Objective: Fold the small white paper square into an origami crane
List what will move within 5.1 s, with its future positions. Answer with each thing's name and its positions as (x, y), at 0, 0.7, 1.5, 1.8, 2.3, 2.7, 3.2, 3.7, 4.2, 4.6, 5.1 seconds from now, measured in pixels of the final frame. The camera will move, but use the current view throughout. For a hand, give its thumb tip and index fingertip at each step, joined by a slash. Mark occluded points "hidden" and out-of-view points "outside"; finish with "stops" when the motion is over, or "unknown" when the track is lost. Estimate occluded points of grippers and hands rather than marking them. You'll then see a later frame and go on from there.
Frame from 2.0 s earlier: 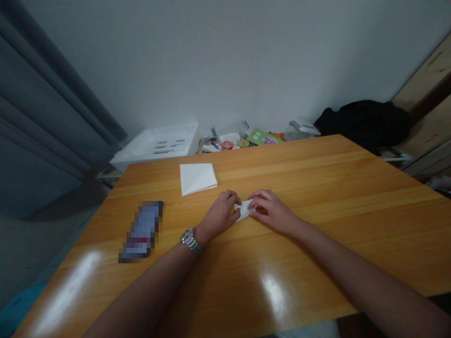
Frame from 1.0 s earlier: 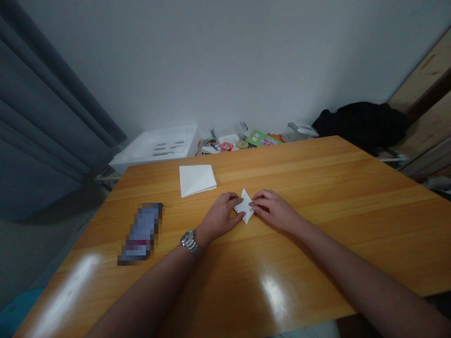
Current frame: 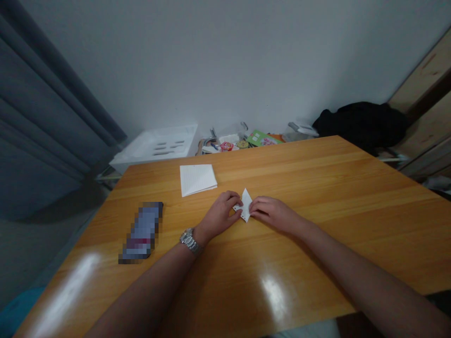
left hand: (241, 211)/(244, 207) (248, 218)/(249, 218) (248, 219)/(248, 208) (246, 215)/(246, 209) (244, 211)/(246, 211) (242, 209)/(242, 211) (241, 205)/(240, 208) (239, 205)/(241, 203) (242, 199)/(240, 201) (240, 197)/(242, 191) (241, 201)/(237, 197)
right hand: (252, 214)/(250, 217) (255, 211)/(253, 213) (253, 213)/(249, 215) (253, 214)/(250, 216) (252, 212)/(249, 211) (251, 207)/(251, 209) (252, 205)/(254, 206) (252, 205)/(249, 201) (252, 205)/(249, 201) (250, 206)/(253, 201) (250, 206)/(253, 203)

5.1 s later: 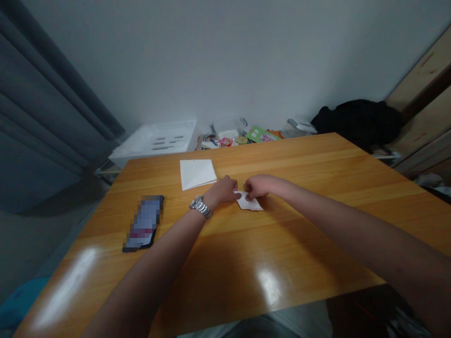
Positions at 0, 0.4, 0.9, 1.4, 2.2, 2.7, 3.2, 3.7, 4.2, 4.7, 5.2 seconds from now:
left hand: (239, 195)/(236, 191) (235, 199)/(233, 198) (244, 196)/(242, 197) (245, 200)/(245, 195) (243, 204)/(245, 200) (241, 202)/(243, 199) (242, 205)/(244, 202) (245, 201)/(244, 199) stops

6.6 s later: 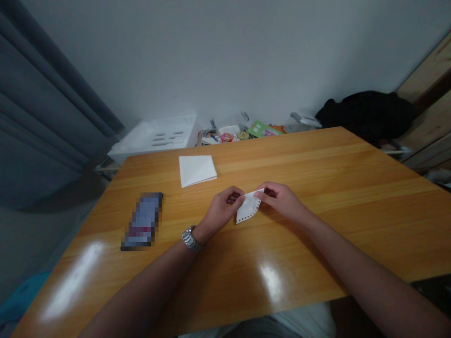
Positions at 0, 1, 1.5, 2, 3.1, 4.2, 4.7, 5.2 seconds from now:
right hand: (256, 194)/(256, 197) (256, 194)/(255, 203) (253, 198)/(252, 201) (258, 191)/(258, 196) (256, 193)/(256, 196) (253, 201)/(252, 204) (251, 202)/(249, 206) (254, 200)/(252, 203)

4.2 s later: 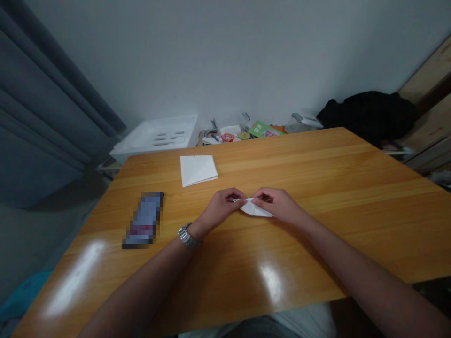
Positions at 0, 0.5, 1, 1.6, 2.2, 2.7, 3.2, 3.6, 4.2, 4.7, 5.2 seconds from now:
small folded white origami paper: (253, 207) (254, 210) (254, 206) (255, 204) (256, 210) (256, 207) (253, 208) (251, 205) (248, 199) (247, 217) (245, 210)
left hand: (247, 201)/(246, 200) (248, 201)/(246, 202) (248, 201)/(244, 203) (245, 197)/(245, 200) (246, 200)/(248, 202) (243, 198)/(244, 201) (244, 198)/(244, 200) (242, 197)/(242, 198) (238, 194)/(238, 196) (247, 206)/(248, 206) (243, 199)/(244, 201)
right hand: (254, 201)/(253, 204) (252, 202)/(250, 206) (254, 200)/(252, 203) (254, 199)/(253, 201) (251, 202)/(250, 205) (254, 200)/(253, 203) (255, 200)/(255, 205) (257, 199)/(255, 203) (261, 196)/(258, 200) (257, 207)/(254, 212) (259, 193)/(256, 196)

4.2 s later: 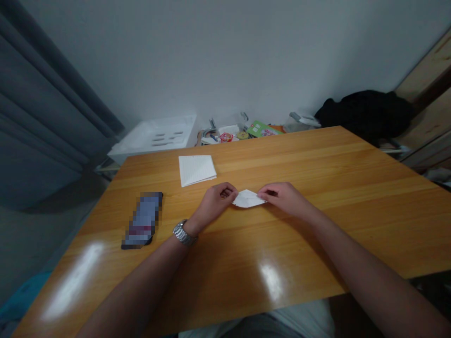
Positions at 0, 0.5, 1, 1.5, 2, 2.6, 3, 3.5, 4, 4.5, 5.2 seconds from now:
small folded white origami paper: (247, 198) (246, 216) (244, 209) (241, 195) (244, 191) (252, 202) (252, 205) (251, 203) stops
left hand: (237, 193)/(237, 195) (246, 205)/(247, 205) (242, 198)/(243, 200) (235, 189)/(235, 190) (238, 191)/(231, 190) (247, 196)/(237, 187) (247, 201)/(245, 200) (246, 202)/(246, 200) (252, 204)/(249, 198) (246, 196)/(244, 197) (248, 197)/(245, 200)
right hand: (260, 195)/(257, 199) (256, 206)/(253, 210) (258, 192)/(255, 195) (254, 195)/(253, 201) (250, 196)/(248, 196) (252, 198)/(250, 194) (251, 203)/(249, 196) (252, 202)/(251, 200) (255, 201)/(251, 200) (251, 203)/(249, 196) (252, 200)/(250, 200)

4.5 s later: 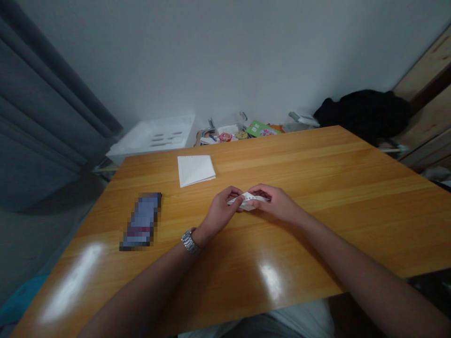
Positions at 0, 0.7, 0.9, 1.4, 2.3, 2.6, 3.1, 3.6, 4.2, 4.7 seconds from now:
small folded white origami paper: (248, 201) (247, 204) (247, 203) (245, 201) (248, 206) (247, 199) (247, 204) (248, 212) (248, 213) (251, 218)
right hand: (250, 203)/(248, 196) (251, 200)/(249, 200) (251, 198)/(249, 198) (254, 194)/(252, 193) (251, 200)/(251, 201) (254, 193)/(254, 189) (255, 193)/(255, 187) (252, 197)/(250, 194) (251, 196)/(251, 197) (252, 194)/(250, 200)

